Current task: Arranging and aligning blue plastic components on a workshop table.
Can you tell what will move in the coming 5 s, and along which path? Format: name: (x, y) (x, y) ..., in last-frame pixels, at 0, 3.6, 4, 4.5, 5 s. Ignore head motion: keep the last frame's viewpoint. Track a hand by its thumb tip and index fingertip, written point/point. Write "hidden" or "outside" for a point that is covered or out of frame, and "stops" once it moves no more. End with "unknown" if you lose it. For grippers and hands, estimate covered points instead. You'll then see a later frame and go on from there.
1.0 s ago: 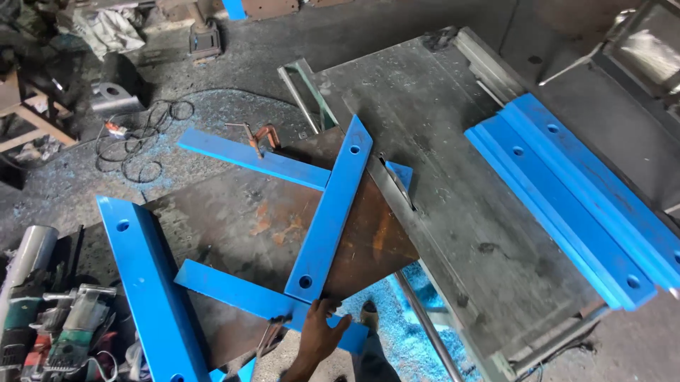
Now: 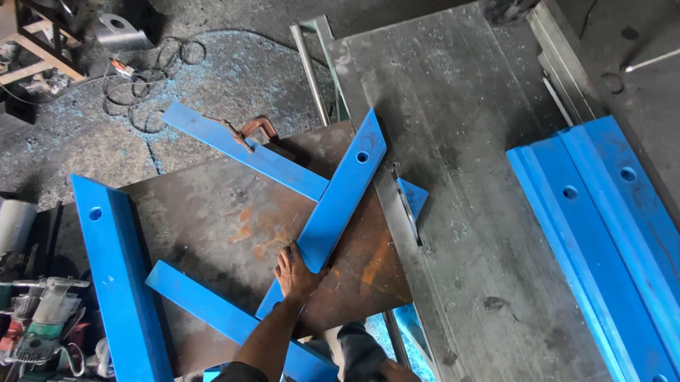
blue plastic plank with two holes and an angled end: (327, 221) (471, 284) (504, 341) (449, 309) (421, 283)
left hand: (326, 272)/(290, 243) (332, 364)/(314, 332) (341, 377)/(323, 328) (331, 342)/(329, 288) (316, 295)/(317, 261)

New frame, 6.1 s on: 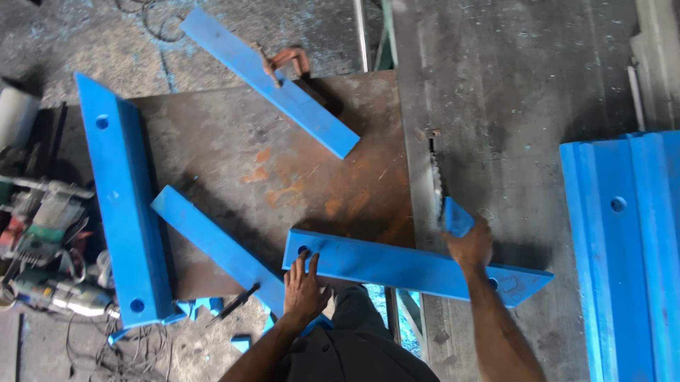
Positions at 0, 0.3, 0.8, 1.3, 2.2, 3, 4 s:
blue plastic plank with two holes and an angled end: (409, 268) (415, 278) (415, 278) (401, 276) (414, 291) (467, 330) outside
small blue triangular offcut: (457, 218) (429, 249) outside hidden hidden hidden hidden
left hand: (330, 289)/(315, 252) (327, 280)/(309, 255) (365, 306)/(357, 286) (332, 311)/(325, 297) (340, 269)/(345, 243) (395, 301)/(401, 262) (596, 297)/(591, 275)
right hand: (444, 232)/(477, 220) (433, 265)/(447, 255) outside/(252, 348) (418, 289)/(430, 247) (409, 298)/(422, 278) (476, 338)/(501, 329) outside

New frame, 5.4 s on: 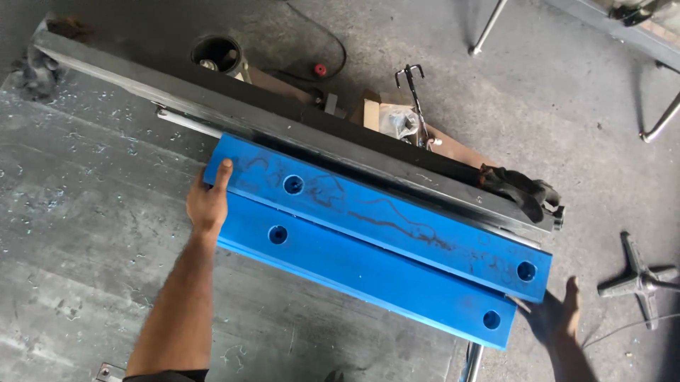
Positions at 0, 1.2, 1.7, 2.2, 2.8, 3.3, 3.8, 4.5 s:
white measuring tape strip: (191, 124) hidden outside outside outside outside outside outside
left hand: (230, 163)/(219, 165) (374, 363)/(398, 313) outside outside outside outside outside outside

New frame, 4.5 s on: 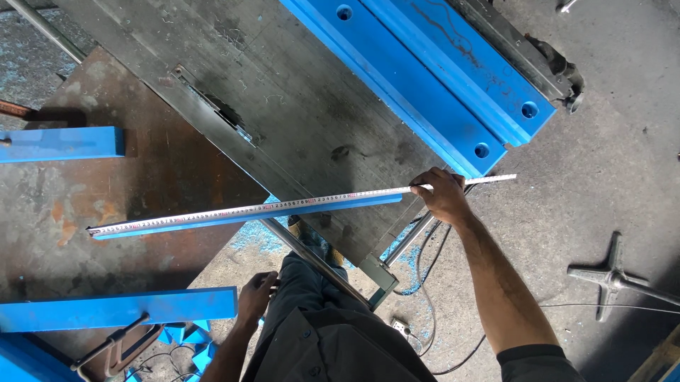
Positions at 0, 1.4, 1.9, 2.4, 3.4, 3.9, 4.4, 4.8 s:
blue plastic plank with two holes and an angled end: (250, 218) (250, 218) (263, 258) (258, 234) outside outside outside outside
white measuring tape strip: (303, 203) (521, 68) hidden hidden hidden hidden hidden hidden
left hand: (274, 273)/(275, 275) (264, 293)/(260, 296) (282, 297)/(278, 297) (215, 368)/(198, 338) outside outside outside (198, 278)/(205, 268)
right hand: (413, 189)/(412, 188) (550, 81)/(562, 75) (323, 257)/(335, 227) (369, 209)/(376, 185) (263, 158)/(266, 137) unknown

